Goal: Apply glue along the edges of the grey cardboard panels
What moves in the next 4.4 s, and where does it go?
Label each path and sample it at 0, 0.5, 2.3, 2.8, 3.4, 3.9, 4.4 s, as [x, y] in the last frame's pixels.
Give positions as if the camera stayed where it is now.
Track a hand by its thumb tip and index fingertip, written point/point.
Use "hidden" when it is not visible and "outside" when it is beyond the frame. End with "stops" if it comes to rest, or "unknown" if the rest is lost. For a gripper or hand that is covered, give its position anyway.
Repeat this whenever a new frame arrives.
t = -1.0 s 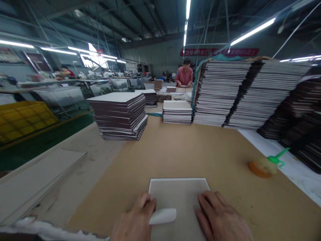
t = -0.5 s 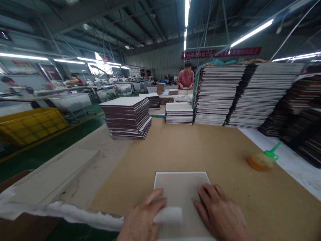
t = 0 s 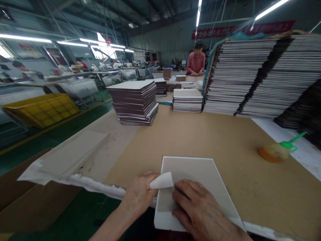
grey cardboard panel with white edging: [193, 190] [193, 188] [190, 181] [190, 179] [185, 176] stops
left hand: [157, 186]/[160, 191] [156, 185]/[160, 193] [154, 176]/[164, 172] [155, 176]/[165, 173] [154, 176]/[164, 173] [157, 174]/[163, 174] [156, 174]/[162, 174]
right hand: [178, 209]/[172, 198] [168, 208]/[168, 199] unknown

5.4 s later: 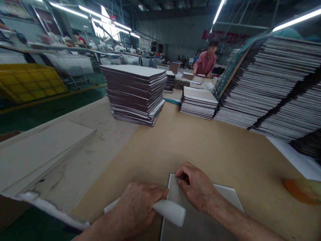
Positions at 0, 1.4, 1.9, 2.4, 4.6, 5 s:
grey cardboard panel with white edging: [202, 218] [206, 219] [206, 220] hidden [220, 240] [216, 233]
glue bottle with green nozzle: [304, 190] [304, 190] [304, 190] [304, 190] [282, 218] [246, 204]
bunch of white strips: [167, 211] [159, 207] hidden hidden outside outside
left hand: [156, 205]/[165, 205] [150, 200]/[169, 191] unknown
right hand: [182, 181]/[178, 179] [218, 191]/[208, 186] outside/[221, 230] outside/[273, 233] [297, 222]/[273, 196] [245, 206]/[235, 185]

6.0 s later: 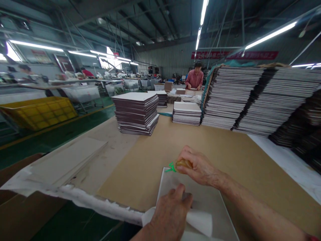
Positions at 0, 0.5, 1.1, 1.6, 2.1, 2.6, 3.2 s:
glue bottle with green nozzle: [184, 166] [183, 167] [184, 165] [195, 165] [225, 168] [247, 172] [212, 167]
right hand: [179, 167]/[180, 166] [177, 169]/[179, 169] [177, 168]/[180, 168] [187, 167]/[190, 165] [214, 166]/[216, 168] [234, 169]/[237, 172] [203, 166]/[204, 166]

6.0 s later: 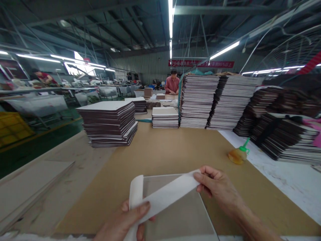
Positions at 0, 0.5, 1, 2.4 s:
single white strip: [170, 194] [170, 196] [157, 218] [157, 202]
right hand: [194, 172]/[195, 180] [193, 172]/[193, 183] [156, 200]/[162, 209] [168, 177]/[170, 188]

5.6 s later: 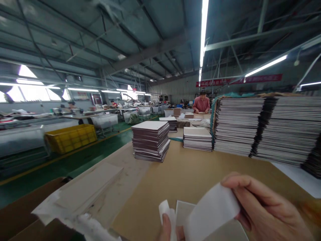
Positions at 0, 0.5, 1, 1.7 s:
bunch of white strips: hidden hidden [164, 212] [171, 204]
single white strip: [210, 214] [210, 222] [211, 229] [211, 228]

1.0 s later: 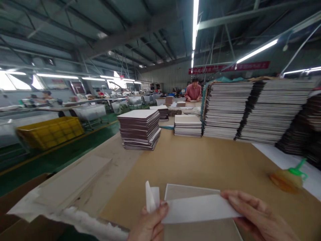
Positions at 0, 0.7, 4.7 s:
bunch of white strips: [152, 199] [160, 190] [180, 210]
single white strip: [197, 209] [197, 207] [190, 191]
left hand: [168, 204]/[165, 208] [173, 195]/[170, 199] [165, 209]/[179, 192]
right hand: [230, 198]/[222, 199] [227, 202]/[232, 218] [200, 217]/[192, 193]

